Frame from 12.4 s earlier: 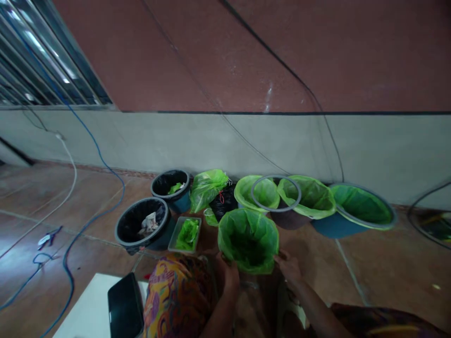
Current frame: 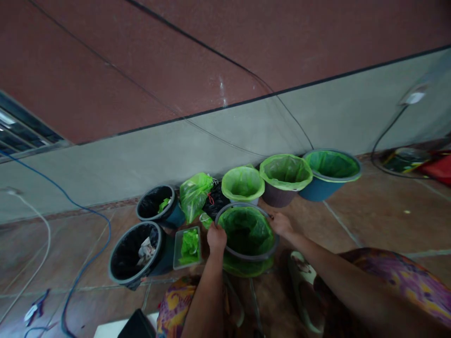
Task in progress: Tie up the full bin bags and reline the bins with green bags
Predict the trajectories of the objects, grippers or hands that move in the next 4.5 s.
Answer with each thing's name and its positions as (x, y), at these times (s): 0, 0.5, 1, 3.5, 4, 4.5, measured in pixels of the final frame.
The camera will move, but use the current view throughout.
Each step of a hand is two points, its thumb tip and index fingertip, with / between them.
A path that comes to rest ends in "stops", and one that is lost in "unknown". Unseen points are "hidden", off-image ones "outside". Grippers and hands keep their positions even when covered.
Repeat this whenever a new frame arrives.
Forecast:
grey plastic bin rim ring: (246, 231) (242, 238) (244, 240) (245, 235) stops
left hand: (216, 226)/(217, 225) (212, 232)/(214, 232) (214, 240)/(215, 236) (223, 245)/(222, 246) stops
right hand: (267, 218)/(265, 220) (264, 222)/(262, 221) (265, 224)/(264, 222) (273, 232)/(274, 234) (276, 239)/(274, 240) (278, 244)/(276, 243)

